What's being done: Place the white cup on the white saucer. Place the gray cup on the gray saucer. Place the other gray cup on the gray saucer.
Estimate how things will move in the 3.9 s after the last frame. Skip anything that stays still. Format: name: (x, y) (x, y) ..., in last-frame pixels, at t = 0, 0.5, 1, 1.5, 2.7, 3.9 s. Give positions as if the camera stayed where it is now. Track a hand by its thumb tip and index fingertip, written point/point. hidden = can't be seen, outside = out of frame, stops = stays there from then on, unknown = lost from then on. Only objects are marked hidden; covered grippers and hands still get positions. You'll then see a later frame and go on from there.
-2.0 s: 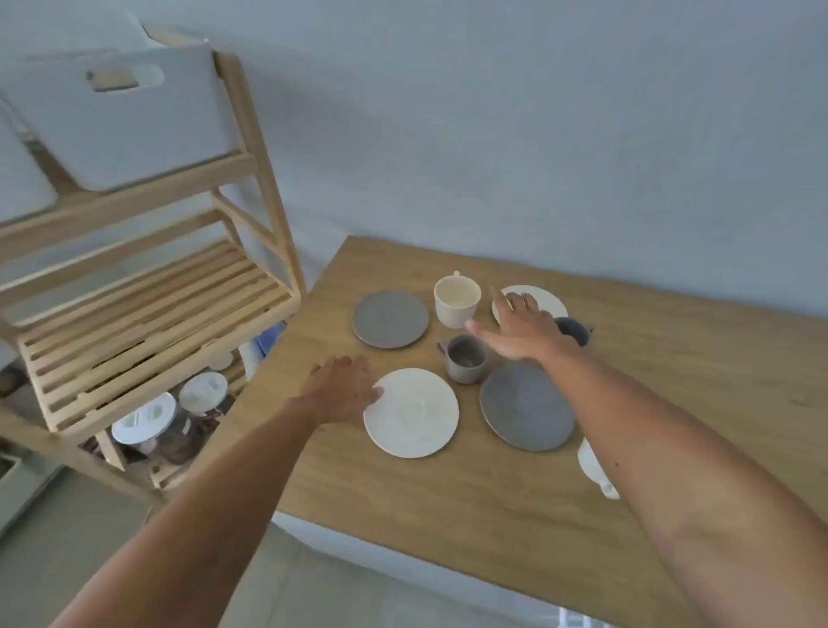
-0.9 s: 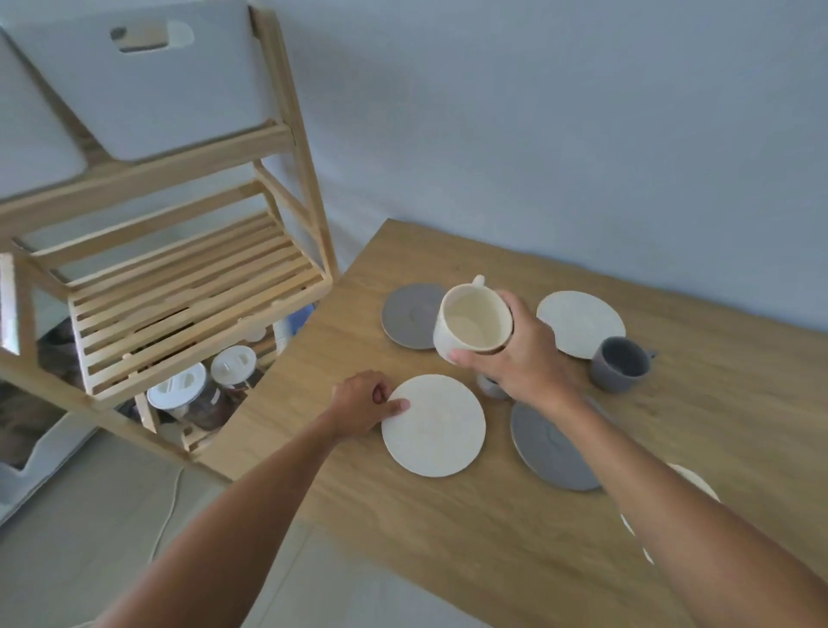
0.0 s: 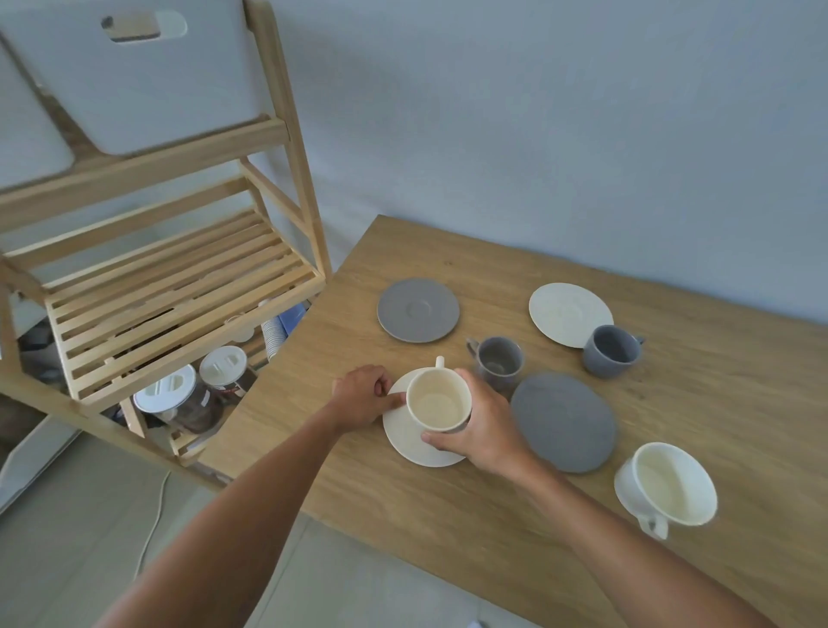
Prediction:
gray cup: (498, 363) (498, 363) (498, 357) (444, 284) (423, 292) (423, 292)
dark gray cup: (611, 351) (611, 351) (611, 351) (611, 351) (611, 351) (605, 368)
left hand: (405, 394)/(383, 394) (396, 377)/(384, 382) (390, 307)/(383, 301) (388, 310)/(380, 307) (424, 288)/(419, 284) (534, 394)/(528, 383)
right hand: (421, 437)/(442, 378) (477, 395)/(499, 351) (479, 377)/(509, 335) (428, 305)/(445, 269) (518, 323)/(544, 278) (594, 397)/(604, 349)

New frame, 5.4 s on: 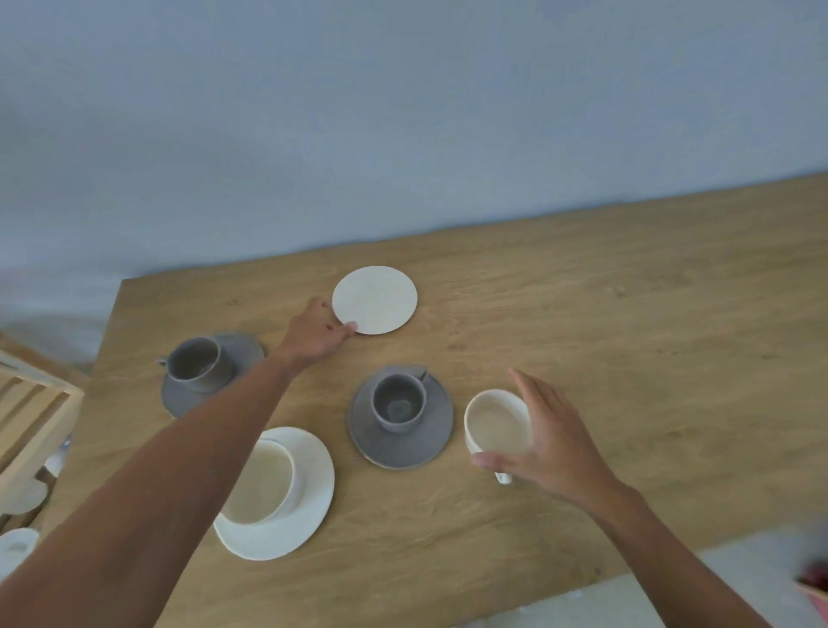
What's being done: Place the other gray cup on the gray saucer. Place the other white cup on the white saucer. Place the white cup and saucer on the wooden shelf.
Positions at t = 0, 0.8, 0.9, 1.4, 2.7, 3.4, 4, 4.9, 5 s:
white cup: (498, 427) (486, 341) (460, 304) (376, 277) (371, 282) (332, 245) (90, 330) outside outside
white saucer: (375, 299) (375, 299) (375, 299) (375, 299) (376, 305) (342, 272) (124, 359) outside outside
left hand: (357, 324)/(329, 308) (352, 319)/(337, 306) (352, 319)/(336, 306) (354, 319)/(338, 306) (354, 312)/(340, 292) (315, 289)/(292, 263) (78, 400)/(48, 366) outside outside
right hand: (471, 462)/(511, 367) (461, 373)/(498, 318) (439, 337)/(471, 286) (369, 306)/(383, 264) (396, 302)/(397, 281) (368, 270)/(369, 238) (161, 347)/(145, 312) outside outside

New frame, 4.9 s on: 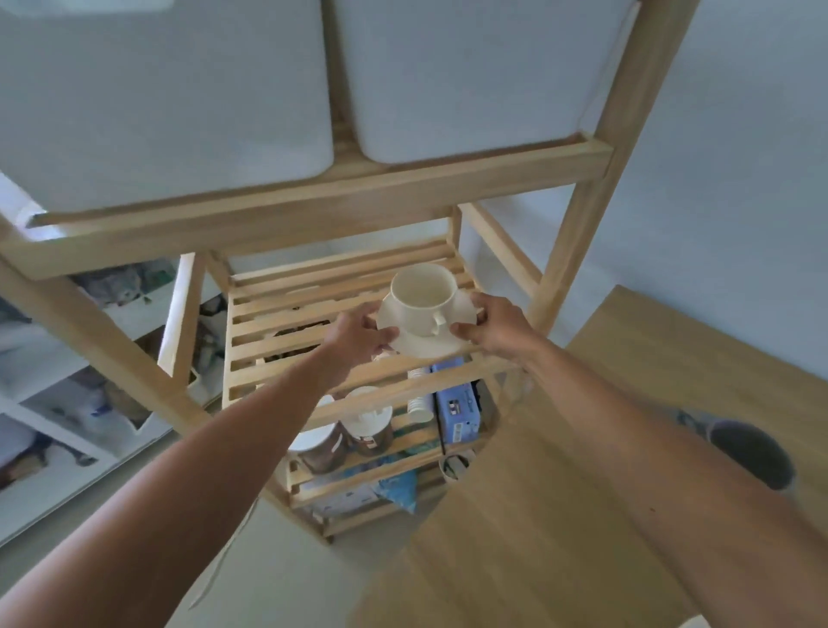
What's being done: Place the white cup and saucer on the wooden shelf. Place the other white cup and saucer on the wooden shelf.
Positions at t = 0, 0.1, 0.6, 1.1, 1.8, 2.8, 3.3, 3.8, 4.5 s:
cream white cup: outside outside outside outside outside outside outside outside (519, 470)
white saucer: outside outside outside outside outside outside outside outside (508, 502)
white cup: (423, 298) (421, 285) (418, 250) stops
white saucer: (427, 325) (424, 311) (419, 272) stops
left hand: (395, 337)/(386, 308) (395, 321)/(390, 300) (397, 274)/(394, 264) (393, 268)/(386, 259) (416, 329)/(394, 291) outside/(666, 576) outside outside/(749, 616) (461, 488)/(458, 436)
right hand: (448, 329)/(460, 298) (445, 315)/(453, 292) (435, 277)/(447, 262) (436, 268)/(450, 257) (502, 362)/(507, 304) outside outside outside (563, 526)/(569, 438)

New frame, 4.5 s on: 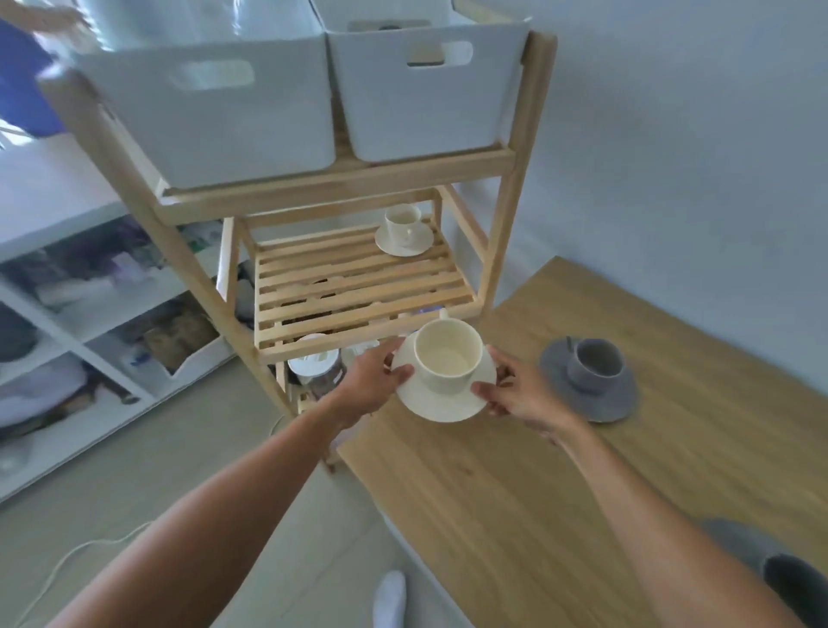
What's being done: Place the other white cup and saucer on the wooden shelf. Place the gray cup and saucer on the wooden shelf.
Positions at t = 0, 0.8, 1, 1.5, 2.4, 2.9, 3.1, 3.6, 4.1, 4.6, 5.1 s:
cream white cup: (448, 355) (337, 260) (323, 248) (312, 241) stops
white saucer: (444, 379) (343, 281) (329, 267) (317, 259) stops
gray cup: (595, 365) (595, 365) (595, 365) (595, 365) (595, 365) (595, 365) (595, 365) (595, 365) (598, 365) (554, 339) (441, 293)
gray saucer: (589, 382) (589, 382) (589, 382) (589, 382) (589, 382) (589, 382) (589, 382) (589, 382) (585, 386) (545, 361) (439, 313)
left hand: (412, 365)/(414, 338) (315, 273)/(309, 263) (306, 264)/(296, 256) (295, 257)/(286, 252) (317, 266)/(303, 244) (441, 308)/(429, 278) (508, 318)/(497, 288) (554, 357)/(550, 332) (562, 367)/(565, 344) (519, 342)/(523, 319) (409, 307)/(409, 284)
right hand: (472, 388)/(487, 344) (363, 281)/(357, 268) (347, 267)/(343, 255) (332, 256)/(333, 248) (376, 293)/(385, 255) (510, 341)/(526, 297) (588, 361)/(610, 312) (631, 408)/(657, 378) (613, 395)/(632, 367) (571, 369)/(592, 337) (461, 314)/(467, 286)

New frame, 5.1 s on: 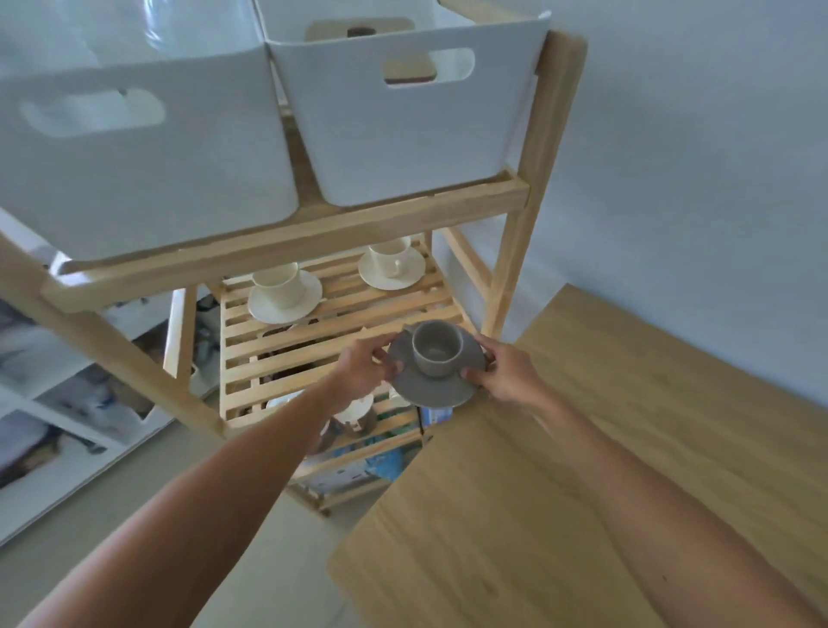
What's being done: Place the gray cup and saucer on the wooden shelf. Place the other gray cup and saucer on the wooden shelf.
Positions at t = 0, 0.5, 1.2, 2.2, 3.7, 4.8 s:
gray cup: (437, 348) (414, 309) stops
gray saucer: (436, 369) (417, 326) stops
dark gray cup: hidden hidden hidden hidden outside (326, 349)
gray saucer: outside outside outside outside outside (331, 366)
left hand: (400, 365)/(399, 335) (388, 324)/(385, 305) (387, 321)/(372, 304) (575, 463)/(563, 416) outside/(765, 604) (292, 372)/(294, 343)
right hand: (464, 373)/(468, 335) (442, 321)/(449, 302) (436, 320)/(444, 319) (682, 521)/(708, 466) outside (353, 378)/(355, 347)

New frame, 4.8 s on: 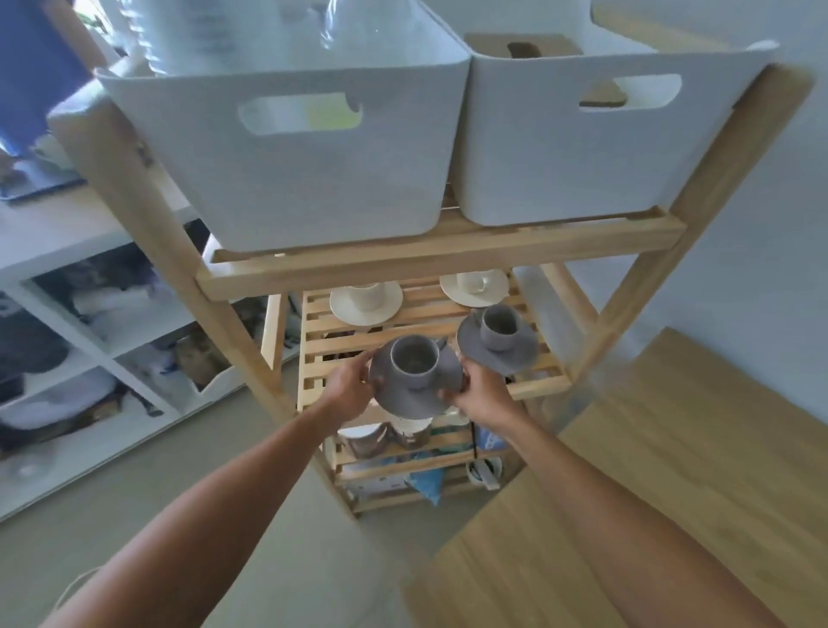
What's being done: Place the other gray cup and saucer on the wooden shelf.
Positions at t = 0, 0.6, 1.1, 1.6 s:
dark gray cup: (414, 361) (382, 341) stops
gray saucer: (415, 379) (383, 357) stops
left hand: (378, 379)/(381, 350) (352, 353)/(351, 329) (356, 364)/(349, 339) (353, 371)/(331, 344)
right hand: (439, 396)/(443, 364) (404, 369)/(414, 343) (406, 372)/(415, 352) (412, 379)/(433, 347)

